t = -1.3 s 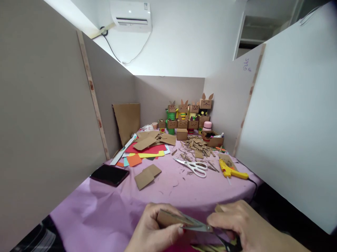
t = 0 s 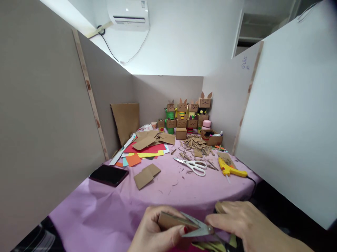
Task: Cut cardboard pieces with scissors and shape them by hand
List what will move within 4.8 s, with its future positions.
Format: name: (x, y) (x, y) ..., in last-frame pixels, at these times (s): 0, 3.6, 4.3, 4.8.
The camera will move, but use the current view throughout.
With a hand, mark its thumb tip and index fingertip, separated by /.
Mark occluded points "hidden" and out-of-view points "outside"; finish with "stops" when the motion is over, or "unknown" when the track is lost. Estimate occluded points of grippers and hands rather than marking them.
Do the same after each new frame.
black-handled scissors: (212, 231) (218, 227) (200, 201) (198, 191)
brown cardboard square: (173, 223) (185, 229) (184, 219) (183, 199)
left hand: (190, 230)/(190, 228) (191, 224)/(189, 223) (183, 215)/(177, 216) (173, 193)/(177, 193)
right hand: outside/(209, 230) (207, 250)/(212, 238) (187, 203)/(191, 205) (186, 192)/(188, 188)

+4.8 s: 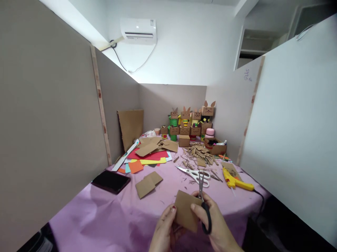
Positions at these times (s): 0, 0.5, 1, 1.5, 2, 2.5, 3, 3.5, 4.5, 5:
black-handled scissors: (203, 203) (197, 191) (203, 187) stops
brown cardboard square: (187, 211) (173, 188) (171, 194) (173, 197) (174, 200) (175, 204) (174, 194) (175, 194) (180, 196) (177, 192)
brown cardboard square: (145, 187) (145, 187) (145, 187) (145, 187) (147, 185) (160, 193) (174, 189) (175, 190) (183, 194) (182, 192)
left hand: (177, 204)/(180, 203) (173, 191)/(169, 188) (171, 196)/(168, 195) (167, 200)/(168, 199) (148, 189)/(143, 178) (158, 196)/(160, 192) (172, 197)/(173, 193) (171, 189)/(174, 190) (175, 206)/(179, 194) (173, 188)/(176, 183)
right hand: (191, 203)/(192, 199) (199, 198)/(194, 183) (191, 187)/(189, 192) (180, 196)/(175, 196) (182, 199)/(178, 197) (182, 203)/(178, 202) (182, 191)/(180, 184) (180, 185)/(176, 187) (180, 194)/(178, 196) (181, 195)/(178, 193)

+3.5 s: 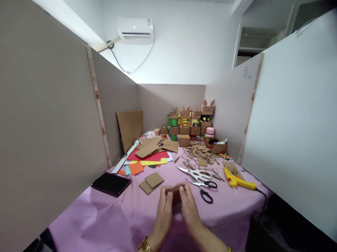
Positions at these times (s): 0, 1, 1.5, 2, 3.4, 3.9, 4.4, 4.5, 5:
brown cardboard square: (176, 194) (181, 195) (178, 192) (182, 194) (184, 193) (182, 195) (183, 194) (183, 194) (181, 190)
brown cardboard square: (176, 190) (184, 194) (183, 192) (183, 190) (184, 189) (182, 191) (183, 190) (184, 190) (182, 187)
left hand: (172, 189)/(175, 190) (177, 206)/(180, 194) (175, 188)/(177, 183) (178, 187)/(180, 190) (177, 187)/(180, 190) (177, 188)/(179, 190) (178, 187)/(180, 190) (178, 188)/(180, 191) (183, 191)/(180, 192)
right hand: (181, 185)/(177, 187) (182, 194)/(180, 195) (182, 194)/(179, 193) (187, 186)/(181, 186) (187, 197)/(189, 183) (186, 188)/(186, 183) (187, 188)/(182, 187) (185, 191)/(183, 189) (187, 196)/(182, 189)

